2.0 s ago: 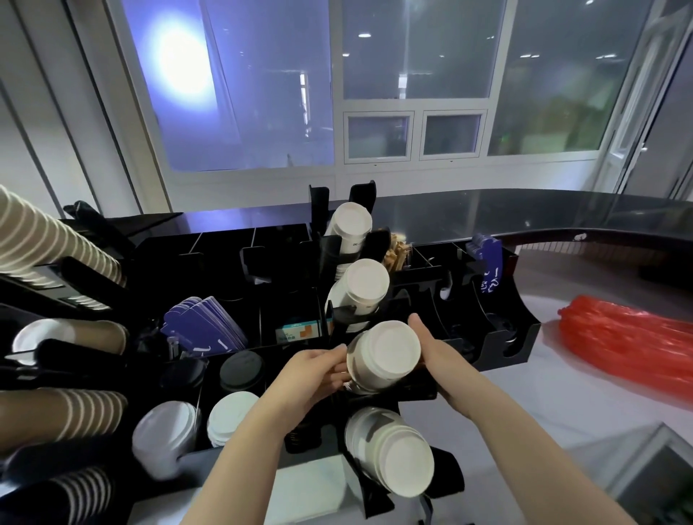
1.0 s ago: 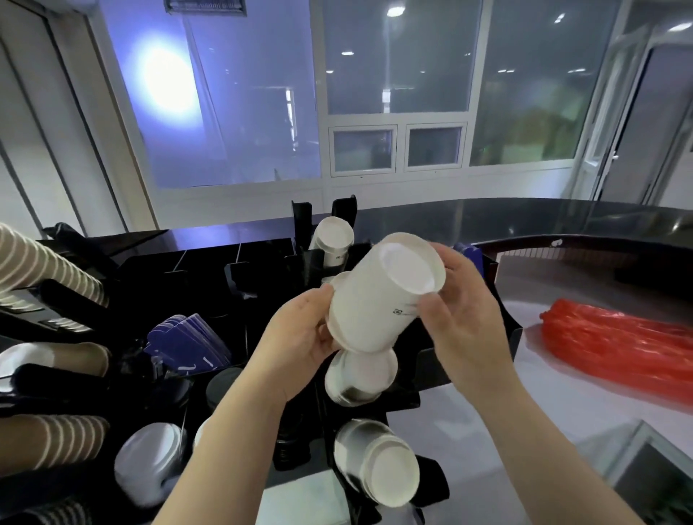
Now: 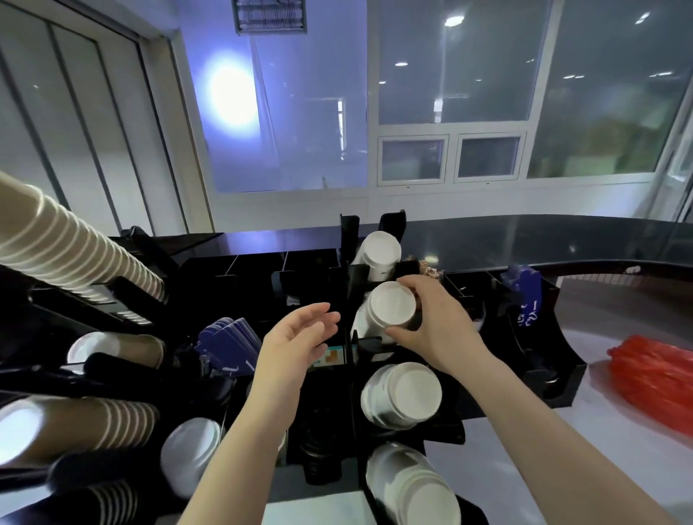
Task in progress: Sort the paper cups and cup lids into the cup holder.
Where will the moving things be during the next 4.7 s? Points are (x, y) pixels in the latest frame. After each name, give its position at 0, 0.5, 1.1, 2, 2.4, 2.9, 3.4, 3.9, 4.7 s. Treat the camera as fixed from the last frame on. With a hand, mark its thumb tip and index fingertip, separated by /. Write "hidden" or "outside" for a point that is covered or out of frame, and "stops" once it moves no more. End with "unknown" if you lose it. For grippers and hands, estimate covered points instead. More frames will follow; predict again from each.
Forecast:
white paper cup stack: (388, 307) (373, 313) stops
stack of brown paper cups: (27, 222) (27, 222) (27, 222) (27, 222) (15, 194) (38, 202) outside outside (36, 324)
left hand: (317, 324)/(330, 304) (300, 313)/(314, 287) (118, 365)/(128, 332) outside (43, 271)/outside (75, 276)/(38, 223) outside outside (7, 355)/outside
right hand: (383, 328)/(394, 282) (334, 301)/(333, 264) (174, 388)/(171, 357) outside/(42, 199) outside/(16, 188) outside/(15, 186) outside outside outside/(42, 294)

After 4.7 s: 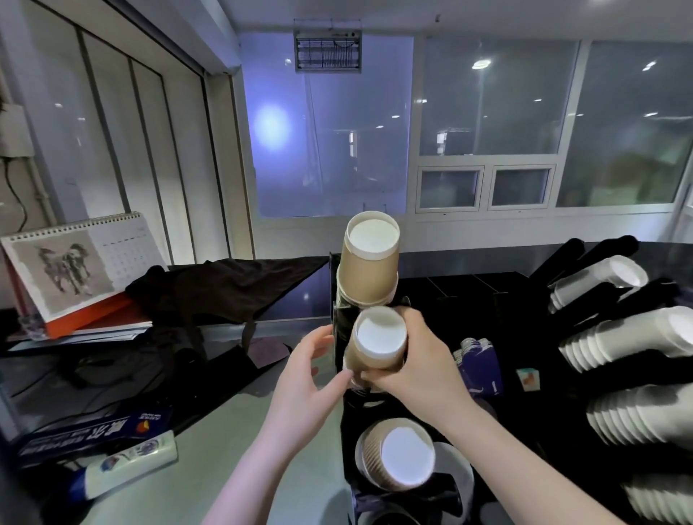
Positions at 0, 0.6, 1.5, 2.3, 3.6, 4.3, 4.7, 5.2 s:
stack of brown paper cups: (376, 342) (376, 358) (376, 358) hidden hidden hidden hidden hidden
short stack of brown paper cups: (369, 258) (369, 258) (393, 227) (399, 321) (394, 348) (516, 398) hidden hidden
left hand: (351, 373)/(338, 328) (348, 344)/(319, 295) (386, 312)/(343, 244) (350, 371)/(360, 314) (388, 369)/(377, 308) outside outside outside
right hand: (356, 374)/(380, 312) (381, 298)/(399, 249) (356, 271)/(375, 225) (377, 381)/(374, 304) (372, 383)/(381, 331) outside outside unknown

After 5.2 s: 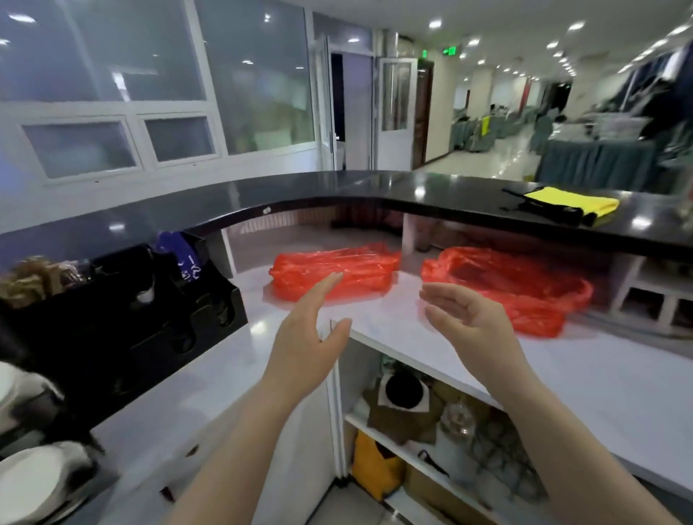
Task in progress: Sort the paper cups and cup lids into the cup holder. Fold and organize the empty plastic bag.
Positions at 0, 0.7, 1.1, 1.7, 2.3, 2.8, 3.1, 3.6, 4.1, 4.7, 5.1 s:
empty red plastic bag: (514, 286) (514, 286) (514, 286) (500, 276) (497, 286) (507, 300) (505, 300) (476, 298) (471, 305) (492, 304) (490, 298)
left hand: (347, 317)/(344, 271) (466, 260)/(468, 240) (479, 282)/(482, 265) (467, 283)/(466, 278) (458, 270)/(433, 247) (458, 310)/(438, 290) (449, 319)/(436, 322) (392, 321)/(392, 318) (408, 309)/(395, 300) (396, 309)/(395, 303) (389, 309)/(398, 308)
right hand: (423, 307)/(419, 286) (540, 263)/(538, 252) (541, 295)/(540, 280) (496, 304)/(497, 278) (525, 293)/(515, 284) (542, 312)/(532, 292) (540, 295)/(541, 285) (559, 328)/(558, 309) (517, 295)/(526, 275) (626, 323)/(597, 324) (625, 350)/(615, 340)

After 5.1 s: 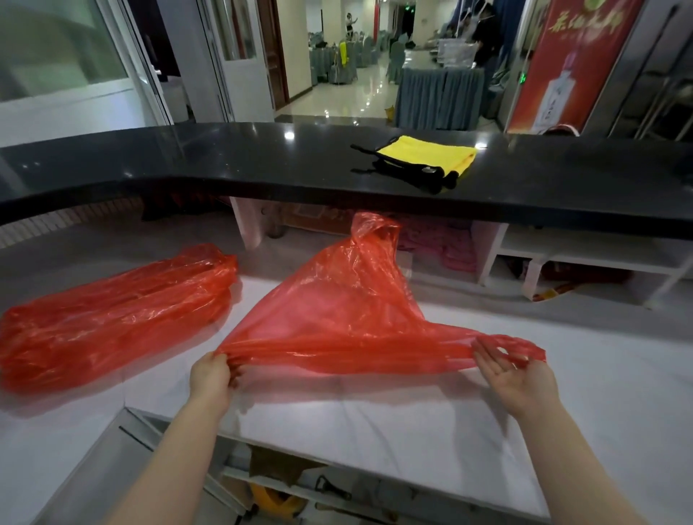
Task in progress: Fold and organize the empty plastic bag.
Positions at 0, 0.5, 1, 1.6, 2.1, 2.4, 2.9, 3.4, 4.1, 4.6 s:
empty red plastic bag: (352, 314) (357, 322) (360, 333) (366, 341) (356, 325) (351, 328) (369, 321) (361, 339) (461, 379) (402, 347)
left hand: (221, 361)/(234, 355) (262, 370)/(246, 349) (260, 379)/(252, 369) (258, 378)/(252, 367) (222, 370)/(228, 352) (235, 367)/(219, 339) (260, 379)/(287, 357) (261, 397)/(283, 373) (428, 333)/(447, 339) (326, 309)/(321, 309)
right hand: (505, 353)/(493, 340) (469, 371)/(514, 349) (463, 406)/(450, 393) (462, 371)/(473, 368) (486, 370)/(482, 366) (489, 368)/(517, 356) (437, 333)/(457, 308) (388, 283)/(387, 282) (511, 337)/(493, 308) (511, 324)/(493, 314)

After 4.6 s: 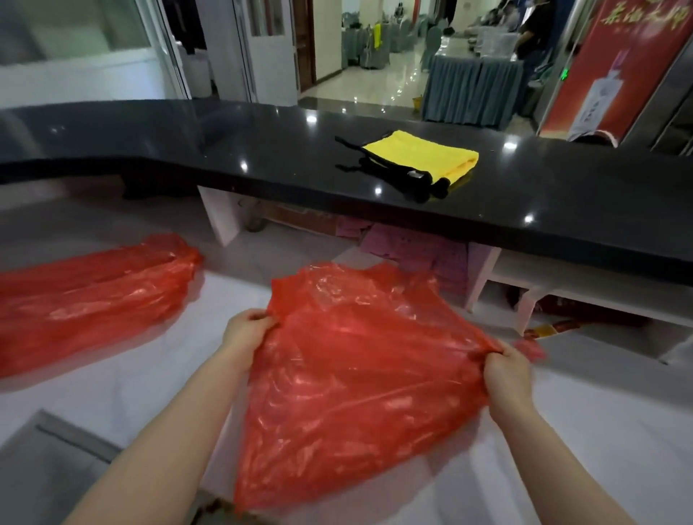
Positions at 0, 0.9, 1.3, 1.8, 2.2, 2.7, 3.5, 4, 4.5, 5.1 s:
empty red plastic bag: (357, 379) (278, 366) (265, 359) (273, 351) (283, 364) (289, 356) (322, 351) (323, 366) (306, 371) (312, 370)
left hand: (280, 323)/(276, 321) (247, 296)/(259, 290) (226, 260)/(234, 267) (226, 243)/(235, 250) (232, 255)/(239, 263) (227, 239)/(227, 249) (272, 280)/(267, 257) (281, 334)/(281, 297) (259, 341)/(262, 301) (292, 301)/(289, 277)
right hand: (489, 367)/(469, 353) (370, 300)/(366, 293) (374, 323)/(367, 311) (426, 342)/(421, 327) (418, 363)/(410, 368) (507, 355)/(497, 356) (462, 333)/(514, 296) (376, 368)/(400, 336) (356, 331)/(379, 306) (318, 312)/(326, 289)

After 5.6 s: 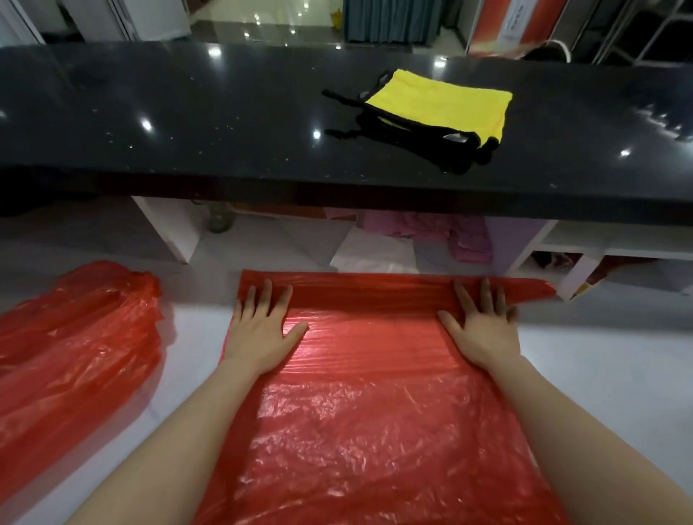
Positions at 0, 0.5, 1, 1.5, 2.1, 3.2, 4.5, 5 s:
empty red plastic bag: (374, 401) (353, 414) (364, 423) (390, 457) (421, 464) (418, 448) (434, 476) (429, 470)
left hand: (305, 320)/(287, 283) (297, 391)/(277, 344) (279, 415)/(265, 363) outside/(179, 517) outside/(282, 522) outside outside outside/(264, 509)
right hand: (441, 311)/(459, 283) (385, 408)/(400, 356) (440, 452)/(462, 396) outside outside/(623, 489) (589, 516)/(598, 499) outside outside

